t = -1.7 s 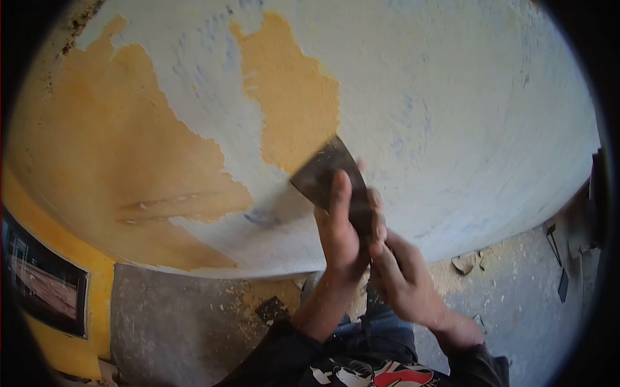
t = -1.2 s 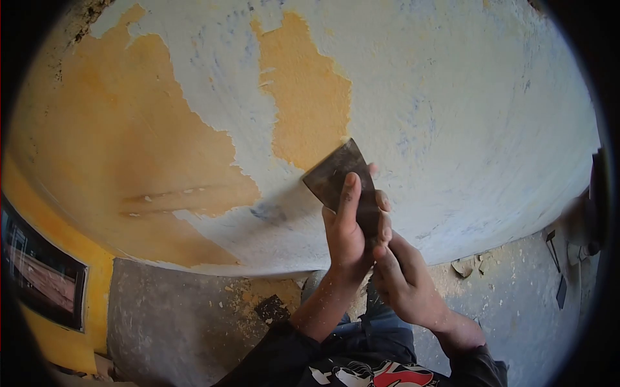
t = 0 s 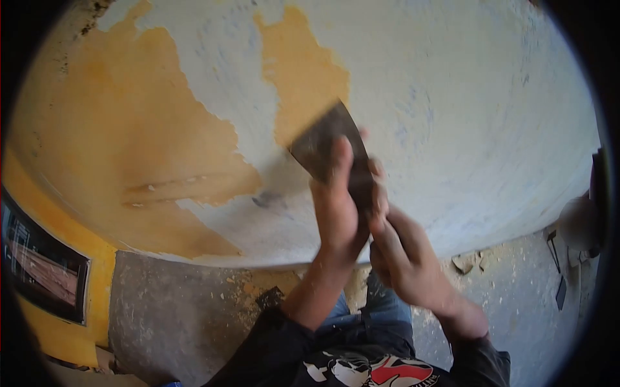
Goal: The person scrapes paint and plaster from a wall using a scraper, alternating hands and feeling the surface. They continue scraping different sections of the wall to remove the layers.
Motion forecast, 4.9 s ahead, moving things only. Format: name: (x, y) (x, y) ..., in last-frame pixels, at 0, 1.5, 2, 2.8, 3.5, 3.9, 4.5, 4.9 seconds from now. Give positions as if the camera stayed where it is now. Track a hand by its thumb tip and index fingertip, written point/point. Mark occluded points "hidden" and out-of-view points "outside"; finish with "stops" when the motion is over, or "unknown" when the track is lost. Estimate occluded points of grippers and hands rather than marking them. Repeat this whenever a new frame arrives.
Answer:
metal scraper with wooden handle: (356, 172) (374, 176) (370, 163) (379, 159) (435, 243) (391, 275) (395, 198) (361, 198)
left hand: (337, 142)/(365, 136) (350, 130)/(375, 125) (347, 123)/(374, 116) (350, 112)/(384, 106) (404, 224)/(445, 213) (352, 274)/(377, 261) (358, 184)/(379, 182) (339, 191)/(368, 188)
right hand: (375, 222)/(365, 232) (390, 226)/(379, 235) (390, 206)/(375, 218) (404, 195)/(388, 215) (452, 359)/(467, 315) (482, 260)/(440, 269) (471, 242)/(449, 241) (421, 229)/(414, 232)

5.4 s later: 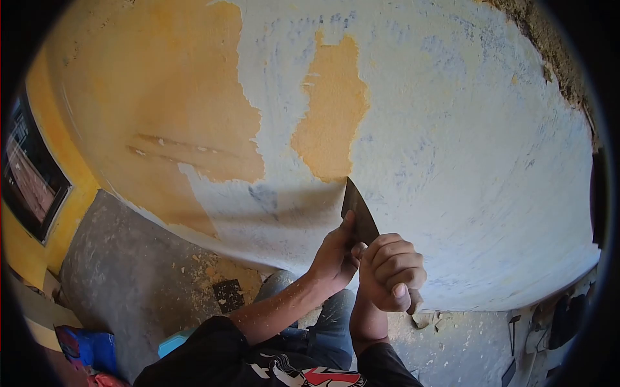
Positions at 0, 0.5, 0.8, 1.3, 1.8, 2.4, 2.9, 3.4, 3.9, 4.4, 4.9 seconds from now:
metal scraper with wooden handle: (366, 228) (357, 243) (326, 276) (329, 239) (330, 227) (333, 238) (329, 237) (327, 225) (327, 216) (328, 228) (364, 231)
left hand: (346, 213)/(363, 221) (325, 223)/(339, 233) (307, 252)/(311, 258) (327, 216)/(341, 225) (328, 203)/(340, 214) (332, 207)/(344, 223) (327, 210)/(338, 225) (325, 197)/(333, 212) (324, 185)/(334, 202) (328, 195)/(339, 215) (350, 204)/(375, 214)
right hand: (404, 282)/(396, 280) (394, 304)/(386, 293) (336, 303)/(328, 291) (331, 268)/(323, 277) (332, 256)/(321, 260) (330, 261)/(321, 268) (328, 265)/(317, 268) (324, 254)/(319, 265) (323, 243)/(317, 252) (324, 253)/(315, 260) (377, 276)/(383, 258)

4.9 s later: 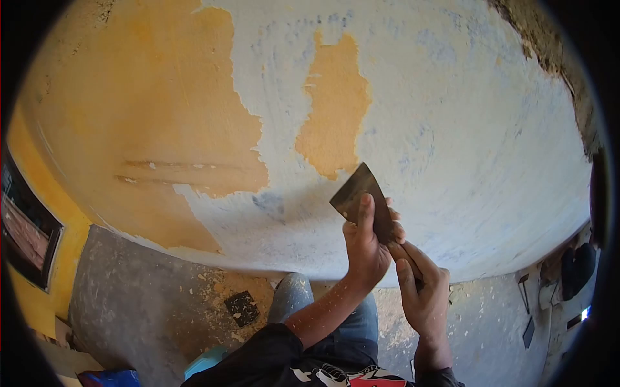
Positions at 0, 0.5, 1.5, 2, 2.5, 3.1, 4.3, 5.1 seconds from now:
metal scraper with wooden handle: (380, 221) (384, 219) (342, 255) (343, 319) outside outside (382, 52) (481, 32)
left hand: (362, 197)/(386, 202) (364, 194)/(389, 202) (316, 226)/(339, 229) (315, 308)/(341, 303) (301, 326)/(302, 325) (300, 322)/(299, 319) (298, 324)/(299, 320) (257, 224)/(247, 190)
right hand: (400, 261)/(401, 242) (400, 251)/(404, 232) (366, 323)/(375, 266) (344, 344)/(345, 323) unknown

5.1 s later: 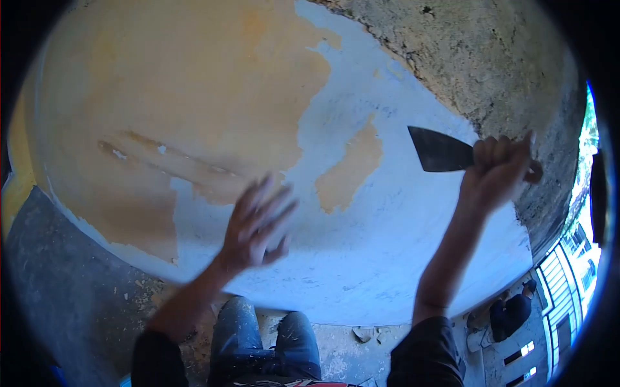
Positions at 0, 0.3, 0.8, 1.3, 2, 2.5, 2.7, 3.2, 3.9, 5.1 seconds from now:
metal scraper with wooden handle: (463, 157) (424, 161) (442, 172) (462, 179) (421, 179) (413, 192) (391, 195) (439, 203) (381, 251) (420, 237)
left hand: (289, 231)/(298, 203) (335, 135)/(360, 103) (336, 135)/(360, 103) (335, 136)/(360, 103) (336, 136)/(359, 104) (332, 136)/(359, 105) (340, 141)/(361, 109) (343, 142)/(353, 101) (331, 144)/(360, 114) (408, 112)/(428, 83)
right hand: (525, 130)/(510, 170) (483, 133)/(469, 166) (496, 151)/(482, 187) (483, 153)/(471, 177) (460, 164)/(449, 172) (463, 166)/(452, 199) (445, 182)/(429, 190) (488, 199)/(479, 191) (436, 250)/(417, 272) (445, 266)/(432, 272)

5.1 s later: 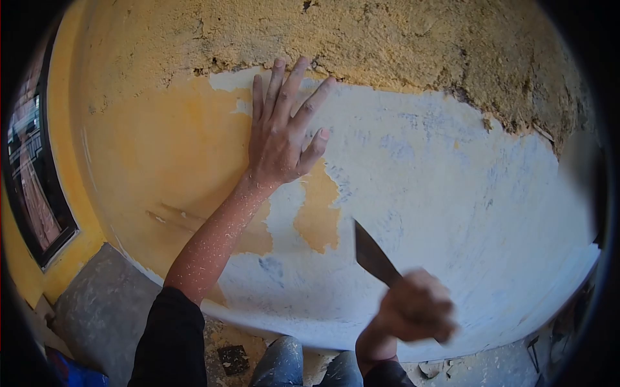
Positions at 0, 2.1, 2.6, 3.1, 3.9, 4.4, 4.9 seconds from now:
metal scraper with wooden handle: (389, 273) (365, 248) (380, 264) (383, 273) (362, 278) (383, 288) (362, 270)
left hand: (328, 126)/(331, 81) (332, 133)/(323, 80) (332, 133)/(323, 79) (335, 136)/(322, 78) (330, 132)/(323, 80) (331, 135)/(321, 82) (334, 140)/(323, 84)
right hand: (428, 312)/(417, 317) (409, 257)/(394, 279) (435, 282)/(413, 295) (428, 299)/(403, 307) (434, 305)/(415, 323) (436, 317)/(412, 329) (408, 293)/(392, 306)

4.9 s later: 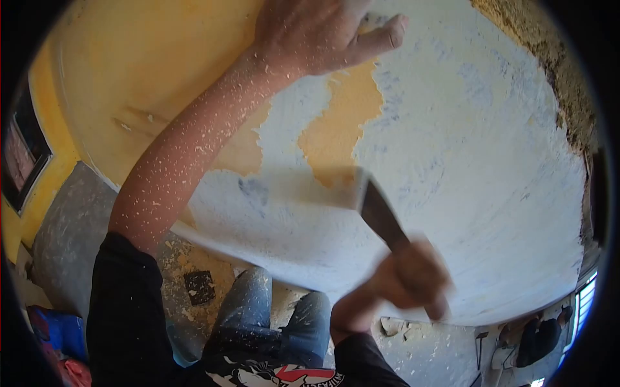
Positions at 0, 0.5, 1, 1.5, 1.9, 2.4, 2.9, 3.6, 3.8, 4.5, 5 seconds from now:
metal scraper with wooden handle: (391, 232) (382, 237) (401, 261) (379, 238) (381, 278) (321, 296) (340, 260) (338, 251) (341, 249) (338, 226) (346, 230)
right hand: (450, 286)/(418, 290) (436, 295)/(408, 299) (433, 292)/(408, 298) (433, 302)/(406, 304) (437, 329)/(407, 326) (356, 356)/(335, 339) (340, 301)/(354, 280) (337, 293)/(348, 274) (338, 289)/(349, 272) (336, 279)/(347, 260) (344, 281)/(357, 259)

